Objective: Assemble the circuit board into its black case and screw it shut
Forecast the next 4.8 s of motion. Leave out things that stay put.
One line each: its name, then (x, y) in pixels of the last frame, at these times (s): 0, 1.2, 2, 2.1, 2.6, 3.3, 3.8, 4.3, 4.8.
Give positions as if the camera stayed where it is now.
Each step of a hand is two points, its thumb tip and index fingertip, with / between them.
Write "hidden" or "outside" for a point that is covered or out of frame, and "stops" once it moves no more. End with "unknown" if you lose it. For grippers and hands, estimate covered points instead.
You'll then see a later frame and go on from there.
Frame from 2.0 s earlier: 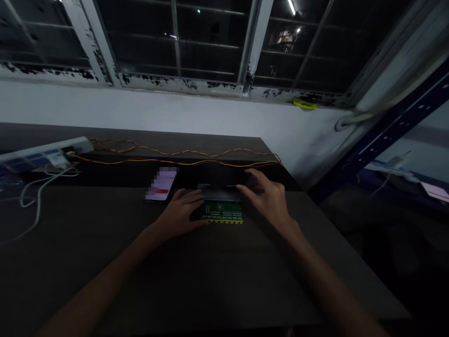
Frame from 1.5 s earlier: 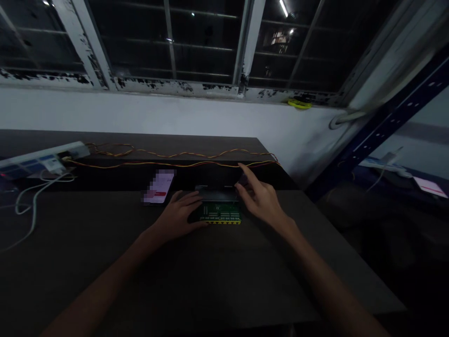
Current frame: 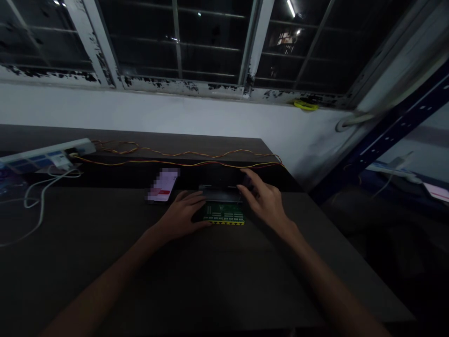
small screwdriver: (248, 183) (247, 183) (248, 183) (248, 183) (248, 183) (248, 183) (247, 183) (267, 180) (266, 181)
right hand: (243, 187)/(242, 168) (241, 189)/(240, 169) (243, 187)/(242, 168) (242, 187)/(242, 170) (243, 187)/(244, 168) (243, 186)/(242, 170) (241, 185)/(242, 171) (263, 176)/(267, 164) (260, 179)/(263, 166)

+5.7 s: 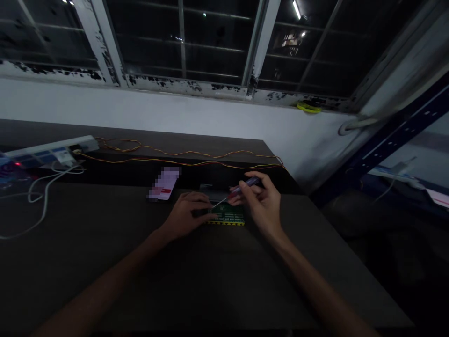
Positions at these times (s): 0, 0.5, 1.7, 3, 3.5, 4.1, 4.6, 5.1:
small screwdriver: (236, 191) (235, 192) (234, 191) (215, 181) stops
left hand: (216, 215)/(213, 208) (216, 212)/(215, 208) (214, 216)/(214, 201) (211, 224)/(210, 211) stops
right hand: (242, 183)/(246, 174) (240, 184)/(245, 176) (231, 193)/(233, 174) (212, 183)/(205, 171) (207, 183)/(206, 181) (210, 186)/(212, 185) (212, 185)/(209, 178) (213, 183)/(209, 179)

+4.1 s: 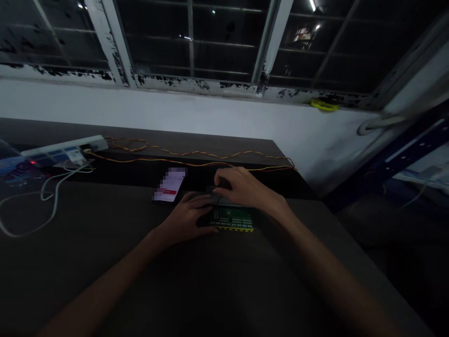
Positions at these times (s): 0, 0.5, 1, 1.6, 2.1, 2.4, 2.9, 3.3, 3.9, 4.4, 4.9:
right hand: (217, 189)/(218, 189) (218, 188)/(216, 180) (220, 186)/(216, 182) (221, 183)/(214, 178) (220, 186)/(217, 184) stops

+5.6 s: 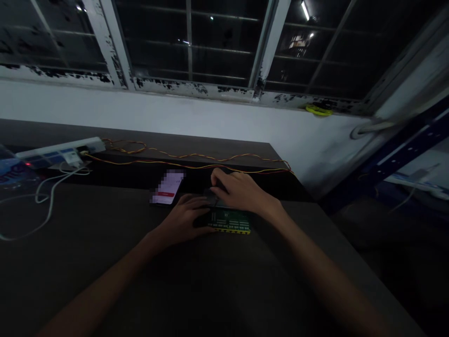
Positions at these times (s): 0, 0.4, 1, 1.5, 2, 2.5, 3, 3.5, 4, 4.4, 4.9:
green circuit board with yellow connectors: (229, 221) (229, 220) (229, 221) (229, 220) (228, 221) (228, 220) (228, 219) (233, 222) (233, 225) (232, 209) (227, 195)
small screwdriver: (218, 185) (220, 186) (220, 186) (220, 187) (224, 188) (261, 188) (264, 204) hidden hidden hidden hidden
black case with white label: (226, 206) (226, 206) (226, 206) (226, 206) (226, 206) (226, 206) (226, 206) (233, 205) (236, 208) (236, 201) (232, 187)
left hand: (214, 231)/(214, 212) (214, 231)/(214, 212) (214, 230)/(214, 213) (214, 230)/(214, 212) (214, 230)/(214, 212) (213, 228)/(211, 211) (213, 230)/(215, 203) (213, 228)/(216, 208) (215, 230)/(219, 204) (214, 191)/(211, 190) (211, 181)/(209, 179)
right hand: (215, 189)/(214, 185) (217, 188)/(215, 188) (213, 192)/(216, 189) (209, 192)/(218, 189) (209, 195)/(218, 191) (254, 178)/(265, 191) (257, 200)/(265, 207) (257, 203)/(261, 210) (249, 220)/(248, 224) (252, 203)/(248, 201) (245, 189)/(242, 186)

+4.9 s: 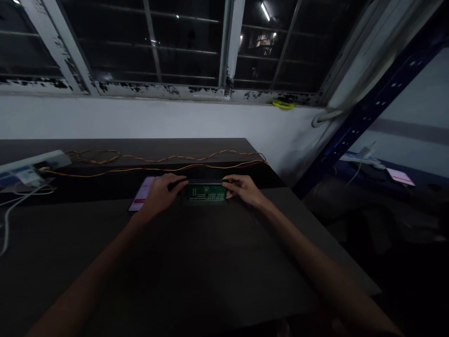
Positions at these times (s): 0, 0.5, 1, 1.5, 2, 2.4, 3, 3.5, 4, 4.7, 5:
black case with white label: (207, 184) (208, 185) (208, 188) (207, 198) (207, 200) (206, 203) (204, 208) stops
left hand: (189, 182)/(188, 180) (190, 183)/(190, 180) (189, 190)/(189, 184) (194, 201)/(193, 185) (197, 212)/(196, 192) (196, 217)/(194, 195) (187, 226)/(185, 205) (187, 223)/(185, 203) (188, 221)/(186, 202) (187, 221)/(186, 199) (188, 221)/(188, 199)
right hand: (222, 185)/(221, 182) (224, 186)/(222, 182) (226, 192)/(224, 186) (228, 209)/(222, 199) (226, 217)/(219, 189) (226, 219)/(221, 197) (226, 224)/(225, 203) (226, 221)/(223, 202) (226, 220)/(223, 201) (226, 218)/(221, 198) (226, 217)/(219, 198)

